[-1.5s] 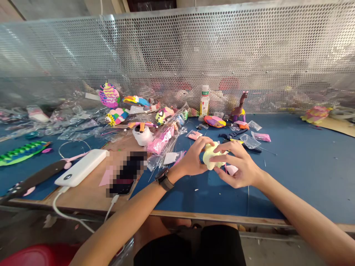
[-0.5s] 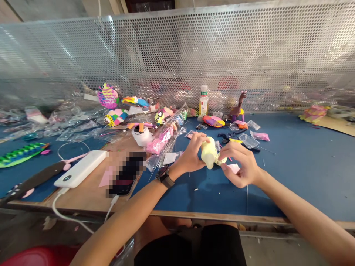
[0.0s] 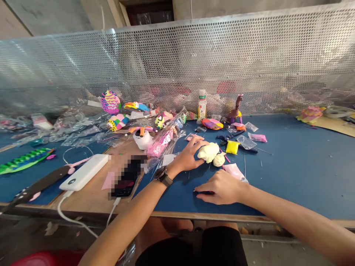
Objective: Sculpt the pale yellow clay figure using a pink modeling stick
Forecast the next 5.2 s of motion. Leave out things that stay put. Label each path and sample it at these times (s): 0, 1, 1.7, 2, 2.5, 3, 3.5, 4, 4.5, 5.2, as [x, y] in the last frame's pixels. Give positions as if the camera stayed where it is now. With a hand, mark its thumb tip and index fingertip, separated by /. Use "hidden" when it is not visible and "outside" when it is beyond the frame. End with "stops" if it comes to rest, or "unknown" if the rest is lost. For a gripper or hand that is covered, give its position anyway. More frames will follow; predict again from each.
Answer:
pale yellow clay figure: [208, 152] [201, 154] stops
left hand: [204, 159]/[210, 146] [197, 164]/[206, 143] [206, 144]/[209, 143] [203, 144]/[207, 143] [196, 137]/[194, 149] [201, 201]/[202, 203] [198, 168]/[207, 164] [203, 164]/[209, 162] [198, 139]/[196, 143] [192, 161]/[186, 161]
right hand: [199, 196]/[196, 194] [210, 162]/[208, 164] [205, 141]/[207, 146] [204, 143]/[205, 147] [211, 139]/[214, 150] [208, 149]/[210, 151] [206, 158]/[206, 161] [206, 164]/[203, 167] [209, 152]/[210, 154] [207, 150]/[207, 155]

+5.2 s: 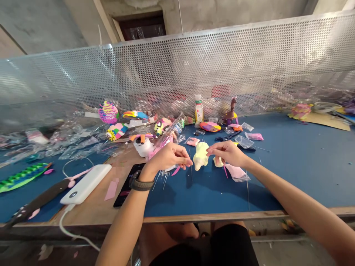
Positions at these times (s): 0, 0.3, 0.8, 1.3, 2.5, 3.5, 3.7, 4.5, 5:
left hand: [195, 163]/[188, 163] [204, 183]/[191, 188] [199, 188]/[202, 189] [188, 167]/[188, 170] [206, 158]/[214, 148] [208, 160]/[211, 154] [210, 160]/[213, 152] [214, 164]/[216, 153] [215, 165]/[215, 154]
right hand: [208, 151]/[208, 156] [208, 148]/[215, 157] [207, 155]/[207, 158] [208, 149]/[212, 158] [208, 154]/[210, 155] [205, 155]/[202, 157] [205, 158]/[201, 160] [207, 161]/[197, 161] [212, 165]/[200, 156]

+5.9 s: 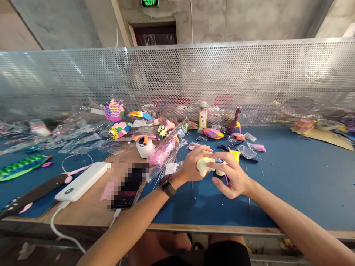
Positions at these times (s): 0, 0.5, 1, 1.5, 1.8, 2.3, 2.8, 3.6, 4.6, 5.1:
left hand: [213, 168]/[213, 158] [211, 167]/[214, 157] [210, 167]/[213, 157] [210, 165]/[212, 157] [210, 166]/[211, 157] [208, 165]/[211, 157] [204, 167]/[211, 161] [195, 168]/[199, 155] [197, 140]/[200, 141] [204, 136]/[201, 137]
right hand: [214, 178]/[203, 166] [212, 181]/[201, 168] [214, 178]/[203, 168] [215, 176]/[203, 167] [215, 176]/[203, 167] [215, 172]/[207, 164] [216, 162]/[211, 161] [219, 164]/[214, 168] [237, 147]/[231, 149] [238, 147]/[234, 146]

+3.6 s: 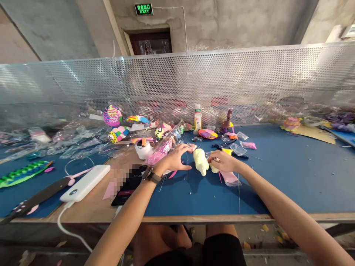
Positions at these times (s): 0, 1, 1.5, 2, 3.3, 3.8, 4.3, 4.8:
pale yellow lump of spare clay: [215, 168] [215, 168] [215, 168] [215, 168] [231, 143] [218, 141] [212, 135] [205, 128]
left hand: [190, 167]/[194, 154] [192, 141]/[195, 141] [200, 137]/[197, 138] [193, 121]/[194, 124] [187, 148]/[186, 149] [191, 120]/[202, 127] [184, 112]/[196, 126] [198, 108]/[209, 129]
right hand: [213, 162]/[208, 166] [230, 146]/[225, 148] [231, 145]/[228, 145] [222, 145]/[218, 144] [229, 133]/[234, 146] [216, 138]/[217, 130] [195, 133]/[198, 111] [199, 126]/[199, 123]

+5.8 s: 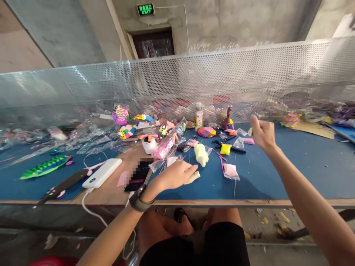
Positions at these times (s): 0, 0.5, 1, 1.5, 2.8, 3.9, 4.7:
pale yellow clay figure: [201, 154] [201, 154] [201, 152] [195, 145] [194, 142] [199, 143] [198, 143]
pale yellow lump of spare clay: [192, 178] [205, 180] stops
small pale yellow clay piece: hidden [233, 132] [217, 132] [218, 135] [209, 147] [213, 139] [212, 142]
left hand: [200, 163]/[190, 177] [205, 180]/[200, 167] [203, 167]/[200, 138] [200, 152]/[197, 139] [204, 151]/[203, 133] stops

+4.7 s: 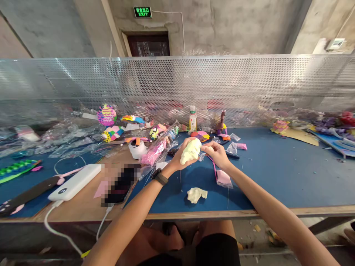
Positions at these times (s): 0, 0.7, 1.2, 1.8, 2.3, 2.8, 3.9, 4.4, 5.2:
pale yellow clay figure: [191, 151] [192, 153] [192, 153] [192, 151] [194, 154] [189, 148] [194, 154] [194, 153] [196, 156]
left hand: [198, 158]/[195, 140] [201, 161]/[198, 143] [200, 162]/[198, 142] [198, 159]/[196, 140] [198, 163]/[198, 141] [196, 156]/[195, 138] [197, 163]/[198, 141] [197, 162]/[197, 142] [201, 165]/[202, 145]
right hand: [202, 147]/[205, 149] [200, 156]/[202, 156] [203, 150]/[202, 157] [202, 147]/[201, 152] [204, 143]/[203, 156] [201, 153]/[200, 150] [204, 143]/[205, 155] [201, 147]/[200, 151] [207, 142]/[206, 149]

